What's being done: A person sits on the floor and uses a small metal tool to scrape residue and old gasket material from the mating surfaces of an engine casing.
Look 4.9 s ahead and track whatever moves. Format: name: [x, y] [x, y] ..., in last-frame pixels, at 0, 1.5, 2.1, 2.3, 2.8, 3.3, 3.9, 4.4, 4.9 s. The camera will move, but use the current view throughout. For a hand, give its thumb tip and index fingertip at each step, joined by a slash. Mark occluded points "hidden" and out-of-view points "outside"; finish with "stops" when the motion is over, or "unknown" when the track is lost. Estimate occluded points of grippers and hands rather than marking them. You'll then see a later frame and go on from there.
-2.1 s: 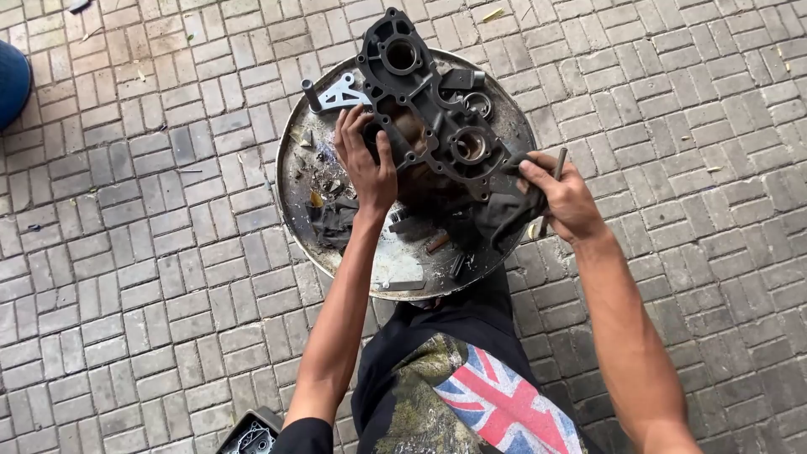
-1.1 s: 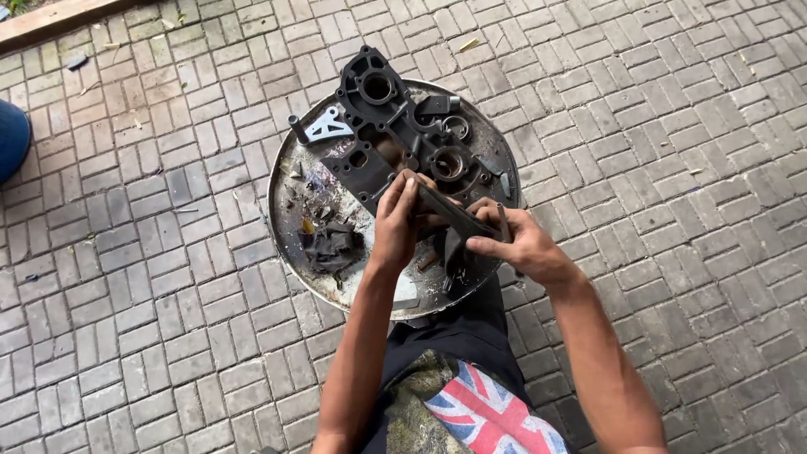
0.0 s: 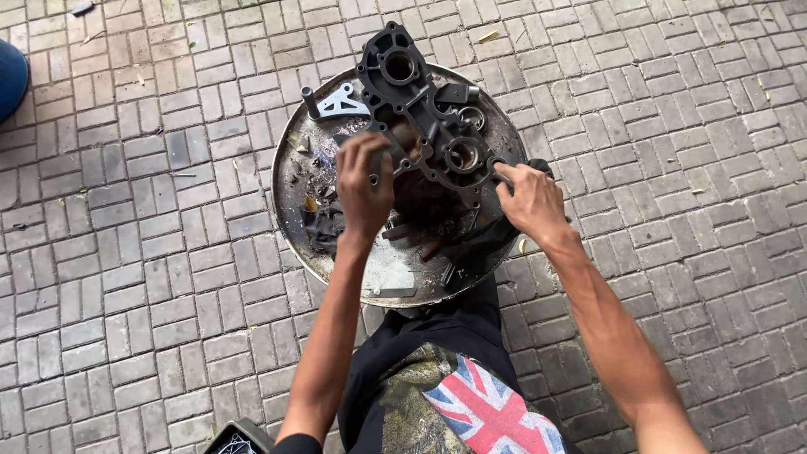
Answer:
dark grey rag: [535, 174] [523, 181] [505, 190] [497, 188] [523, 152] [533, 146] [501, 183] [505, 182] [523, 154]
thin metal scraper tool: hidden [493, 206] [501, 191] [504, 186] [512, 173] [512, 186] hidden hidden [507, 181]
left hand: [388, 152]/[390, 142] [389, 126]/[376, 103] [391, 128]/[378, 104] [391, 130]/[379, 108] [390, 129]/[380, 108] [391, 127]/[380, 105] [388, 121]/[377, 101] [389, 124]/[378, 103] [384, 129]/[371, 107]
right hand: [504, 184]/[494, 174] [488, 199]/[479, 187] [505, 188]/[489, 174] [496, 183]/[488, 176] [505, 178]/[499, 169] [519, 178]/[507, 165] [501, 192]/[487, 176] [494, 194]/[487, 180] [498, 183]/[491, 169]

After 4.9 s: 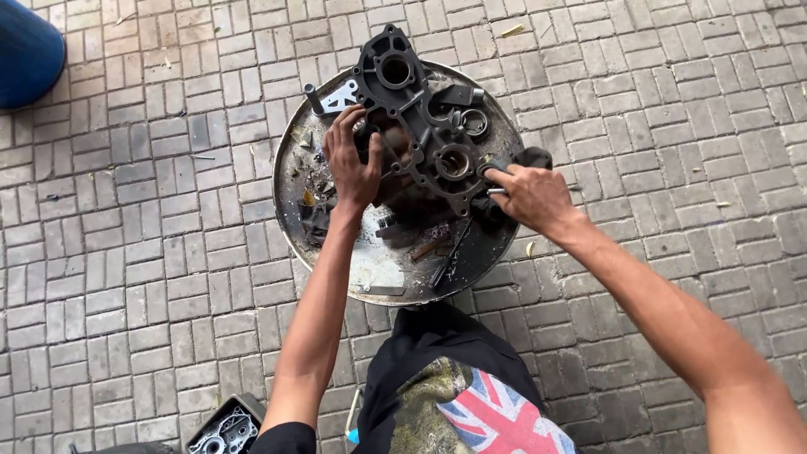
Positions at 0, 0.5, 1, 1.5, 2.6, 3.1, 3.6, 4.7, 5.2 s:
dark grey rag: [523, 164] [489, 213] [509, 216] [527, 176] [487, 224] [484, 225] [448, 245] [472, 218] [499, 259]
thin metal scraper tool: [504, 190] [504, 190] [504, 190] [504, 190] hidden [451, 261] hidden hidden [547, 210]
left hand: [379, 131]/[367, 108] [375, 131]/[363, 105] [379, 131]/[366, 105] [381, 130]/[369, 106] [383, 131]/[372, 107] [380, 128]/[345, 110] [379, 128]/[341, 119] stops
right hand: [494, 192]/[489, 177] [481, 224]/[473, 199] [480, 221]/[470, 205] [496, 191]/[489, 177] [479, 228]/[467, 223] [434, 258]/[441, 262] [426, 248]/[429, 239] [463, 220]/[459, 200] [541, 204]/[521, 180]

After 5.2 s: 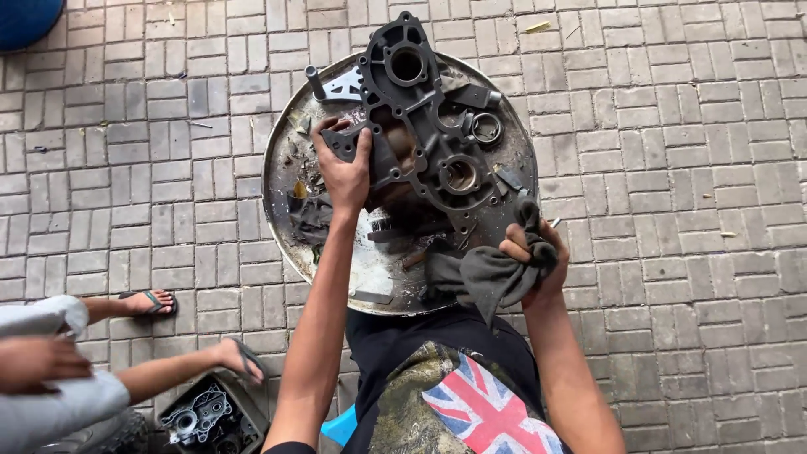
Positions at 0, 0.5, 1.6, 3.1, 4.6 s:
dark grey rag: [494, 269] [430, 262] stops
thin metal scraper tool: [550, 230] [451, 275] [470, 169] [465, 158] [474, 158]
right hand: [544, 223]/[525, 195] [425, 275]/[426, 272] [466, 152]/[457, 168] [454, 147]/[454, 163] [464, 150]/[460, 165]

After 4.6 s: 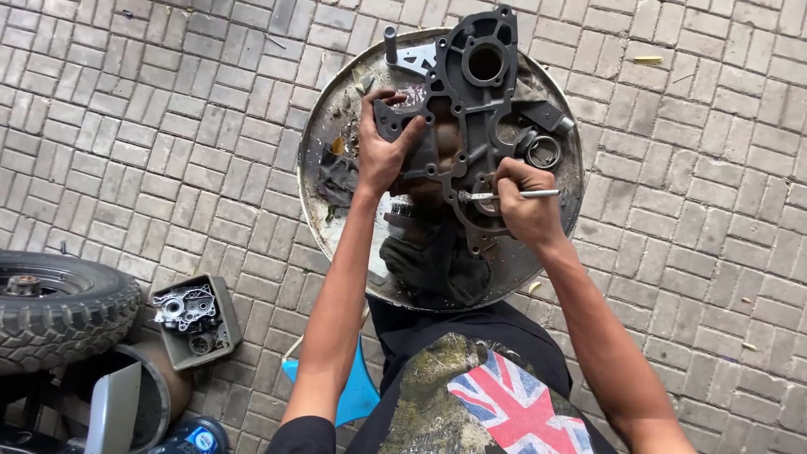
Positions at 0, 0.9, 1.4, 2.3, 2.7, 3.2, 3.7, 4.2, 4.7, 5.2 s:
thin metal scraper tool: [511, 195] [500, 196] [510, 191] [496, 208] [495, 215] [516, 200] [512, 203] [509, 201] [503, 192] [499, 186]
right hand: [504, 181]/[493, 196] [497, 181]/[485, 197] [502, 177]/[487, 190] [497, 186]/[483, 201] [496, 196]/[483, 213] [513, 193]/[500, 207] [506, 193]/[494, 210] [497, 184]/[486, 203] [494, 172]/[484, 192] [493, 166]/[482, 187]

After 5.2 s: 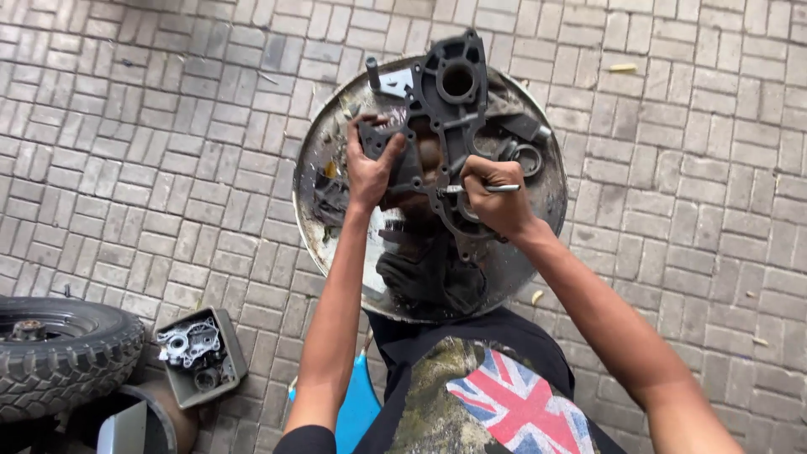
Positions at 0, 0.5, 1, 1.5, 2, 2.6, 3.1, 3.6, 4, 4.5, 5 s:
thin metal scraper tool: [479, 189] [485, 179] [479, 203] [478, 213] [477, 215] [488, 201] [488, 213] [507, 219] [494, 205] [490, 206] [493, 216]
right hand: [473, 172]/[464, 192] [473, 171]/[464, 184] [467, 182]/[461, 204] [472, 193]/[460, 211] [472, 195]/[462, 212] [481, 186]/[474, 204] [484, 199]/[474, 216] [500, 210]/[488, 226] [490, 195]/[481, 209] [480, 193]/[474, 210] [485, 198]/[479, 213]

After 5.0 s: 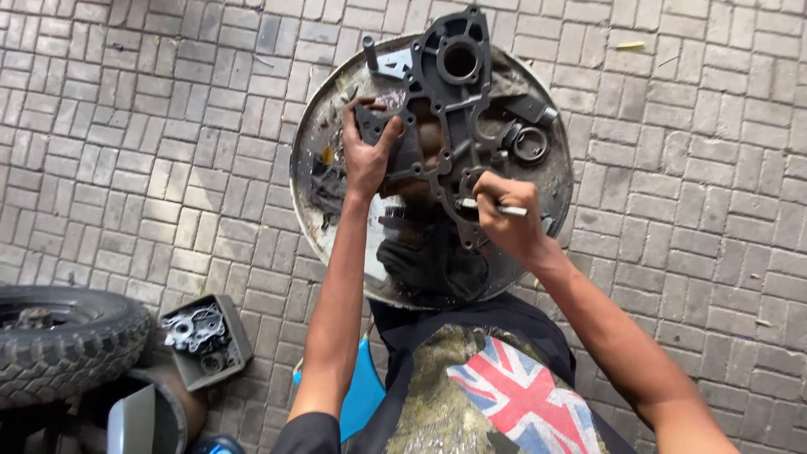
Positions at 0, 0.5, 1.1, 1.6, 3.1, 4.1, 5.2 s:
thin metal scraper tool: [492, 207] [484, 195] [472, 209] [476, 223] [481, 204] [483, 200] [475, 195]
right hand: [484, 188]/[477, 204] [477, 185]/[475, 195] [470, 197]/[461, 209] [475, 210]/[461, 222] [480, 195]/[464, 207] [481, 187]/[463, 202] [473, 182]/[457, 197]

